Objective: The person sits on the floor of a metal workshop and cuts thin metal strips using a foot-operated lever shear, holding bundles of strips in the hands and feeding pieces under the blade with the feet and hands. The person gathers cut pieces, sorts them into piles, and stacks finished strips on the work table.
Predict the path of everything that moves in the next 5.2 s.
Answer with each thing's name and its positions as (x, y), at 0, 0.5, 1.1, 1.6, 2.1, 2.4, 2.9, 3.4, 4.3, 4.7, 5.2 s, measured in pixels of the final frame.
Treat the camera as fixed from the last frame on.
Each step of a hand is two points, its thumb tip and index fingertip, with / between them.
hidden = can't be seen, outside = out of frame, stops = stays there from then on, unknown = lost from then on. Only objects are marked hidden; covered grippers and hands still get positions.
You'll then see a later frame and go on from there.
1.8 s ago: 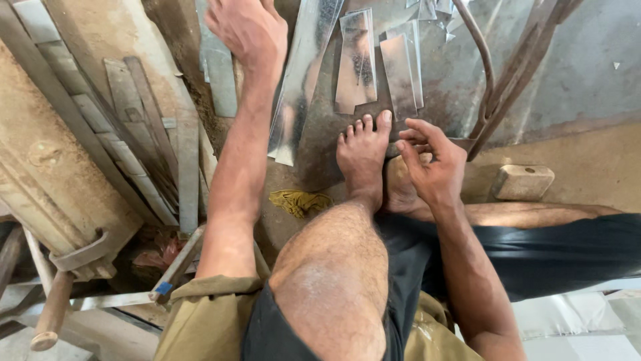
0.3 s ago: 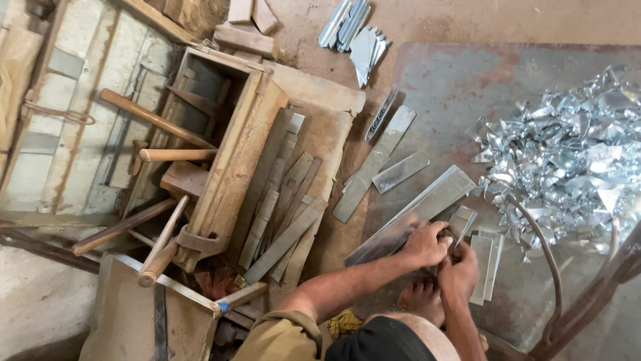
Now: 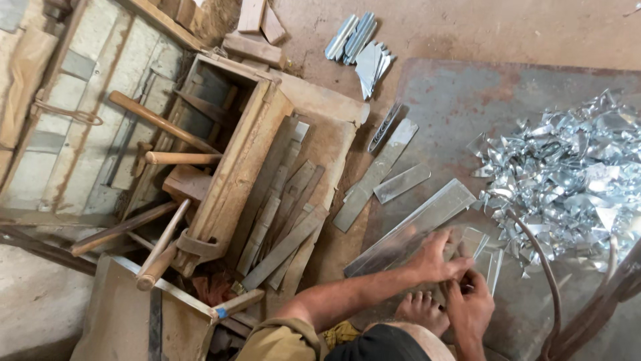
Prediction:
bundle of thin metal strips: (469, 251) (480, 271) (495, 278) (507, 278) (505, 283) (502, 286) (498, 288) (497, 289) (493, 288) (492, 286) (488, 284)
left hand: (477, 258)/(458, 232) (493, 269)/(505, 248) (506, 282)/(520, 250) (513, 292)/(523, 255) (508, 292)/(518, 257) (507, 291)/(517, 260) (505, 290)/(516, 259) (503, 289)/(512, 258) (502, 287)/(514, 274) (498, 285)/(510, 272) (491, 283)/(503, 265)
right hand: (448, 274)/(460, 271) (455, 309)/(469, 289) (463, 325)/(489, 293) (478, 328)/(507, 298) (478, 328)/(502, 301) (478, 328)/(502, 300) (476, 328)/(500, 300) (477, 327)/(500, 300) (472, 330)/(500, 302) (473, 328)/(500, 299) (469, 322)/(492, 296)

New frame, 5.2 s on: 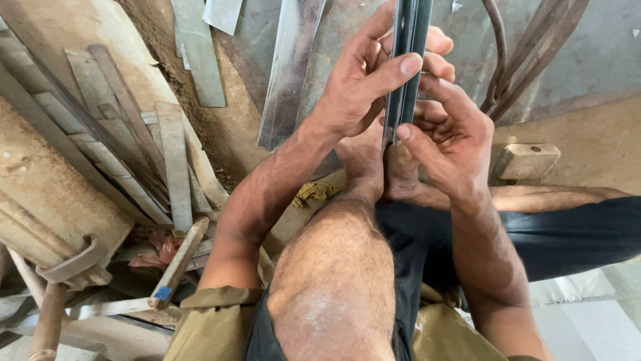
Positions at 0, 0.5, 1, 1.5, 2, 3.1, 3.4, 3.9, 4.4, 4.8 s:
bundle of thin metal strips: (406, 66) (384, 74) (343, 79) (365, 70) (357, 71) (412, 71) (417, 73) stops
stack of flat shiny metal strips: hidden (416, 41) (416, 41) (402, 37) (390, 35) hidden hidden hidden hidden hidden
left hand: (409, 62)/(419, 18) (390, 72)/(396, 25) (351, 69)/(344, 39) (375, 57)/(369, 35) (368, 59)/(365, 32) (415, 72)/(425, 17) (422, 75)/(426, 19) (425, 75)/(431, 21) (420, 71)/(431, 30) (420, 78)/(422, 16)
right hand: (401, 126)/(418, 74) (386, 130)/(394, 85) (407, 96)/(414, 70) (399, 70)/(425, 37) (397, 68)/(415, 38) (401, 141)/(424, 79) (407, 144)/(431, 79) (406, 142)/(432, 83) (406, 141)/(428, 84) (404, 139)/(426, 82)

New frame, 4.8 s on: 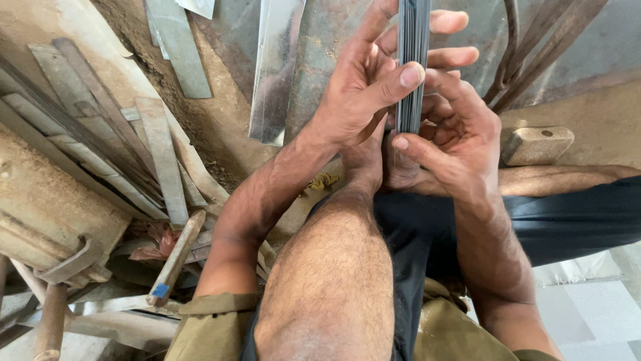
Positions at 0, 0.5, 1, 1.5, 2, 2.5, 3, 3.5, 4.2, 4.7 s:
bundle of thin metal strips: (411, 62) (409, 60) (409, 57) (408, 56) (359, 59) (327, 56) (365, 44) (429, 77) (454, 64) (562, 40)
stack of flat shiny metal strips: hidden hidden hidden hidden (407, 49) (407, 23) (412, 3) stops
left hand: (412, 71)/outside (411, 60)/outside (404, 55)/outside (403, 48)/(414, 3) (358, 36)/(387, 0) (318, 33)/outside (372, 28)/outside (448, 89)/(456, 1) (491, 39)/outside (605, 31)/outside
right hand: (397, 137)/(421, 73) (399, 133)/(420, 67) (400, 130)/(420, 64) (405, 119)/(420, 60) (414, 89)/(416, 57) (417, 57)/(417, 30) (376, 144)/(407, 64) (397, 151)/(448, 119) (457, 124)/(466, 104) (521, 129)/(534, 92)

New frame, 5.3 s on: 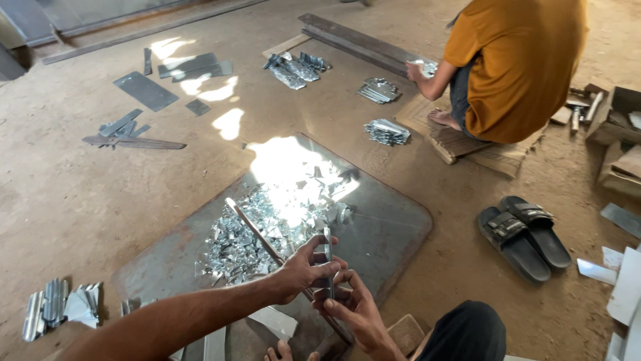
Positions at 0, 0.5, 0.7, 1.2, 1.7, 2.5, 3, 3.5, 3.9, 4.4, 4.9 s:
bundle of thin metal strips: (327, 265) (334, 263) (330, 264) (336, 281) (328, 280) stops
left hand: (335, 265)/(334, 243) (339, 262)/(339, 243) (336, 261)/(335, 239) (339, 281)/(340, 254) (331, 285)/(331, 253) stops
right hand: (326, 304)/(332, 286) (333, 300)/(341, 282) (331, 301)/(339, 283) (335, 328)/(342, 285) (326, 328)/(334, 283) (328, 326)/(336, 285) stops

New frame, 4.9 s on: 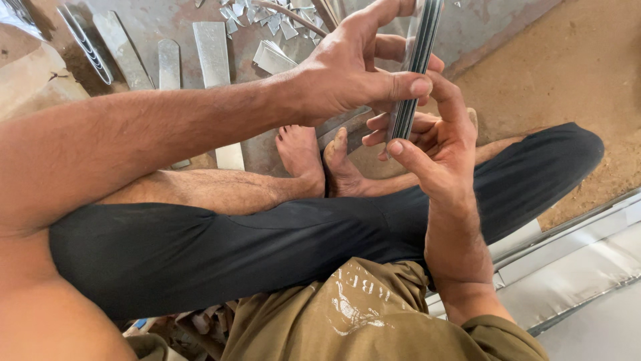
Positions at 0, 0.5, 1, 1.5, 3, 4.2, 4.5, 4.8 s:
bundle of thin metal strips: (414, 68) (418, 66) (418, 67) (398, 66) (398, 67) (393, 72) (395, 72) (390, 70)
left hand: (424, 84)/(424, 7) (426, 84)/(425, 5) (426, 94)/(426, 5) (408, 90)/(409, 7) (403, 90)/(407, 6) (399, 86)/(416, 9) (399, 84)/(413, 10) (397, 82)/(403, 4)
right hand: (391, 141)/(419, 73) (394, 142)/(420, 75) (392, 141)/(422, 74) (377, 141)/(407, 73) (380, 140)/(404, 69) (388, 150)/(404, 74) (392, 138)/(404, 70) (395, 116)/(404, 78)

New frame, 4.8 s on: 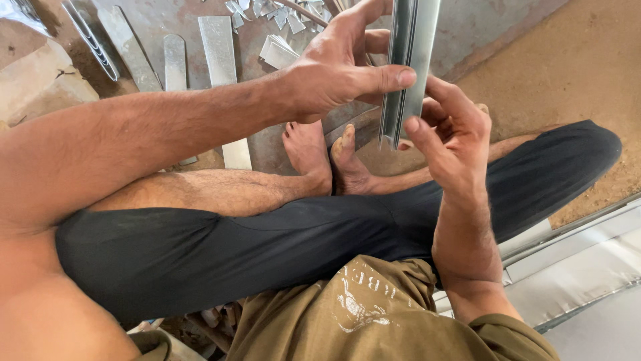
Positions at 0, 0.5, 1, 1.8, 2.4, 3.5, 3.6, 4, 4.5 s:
bundle of thin metal strips: (401, 68) (392, 70) (386, 69) (399, 66) (401, 63) (401, 72) (402, 72) (398, 73) (341, 71)
left hand: (408, 81)/outside (407, 84)/(402, 9) (401, 79)/(399, 8) (403, 76)/(406, 4) (409, 78)/outside (407, 79)/(415, 2) (407, 79)/(413, 1) (404, 79)/(414, 6) (349, 74)/(348, 22)
right hand: (406, 115)/(415, 76) (450, 112)/(470, 95) (419, 115)/(440, 90) (391, 131)/(426, 78) (377, 134)/(409, 76) (388, 138)/(410, 82) (388, 138)/(409, 82) (387, 138)/(406, 81) (371, 106)/(376, 85)

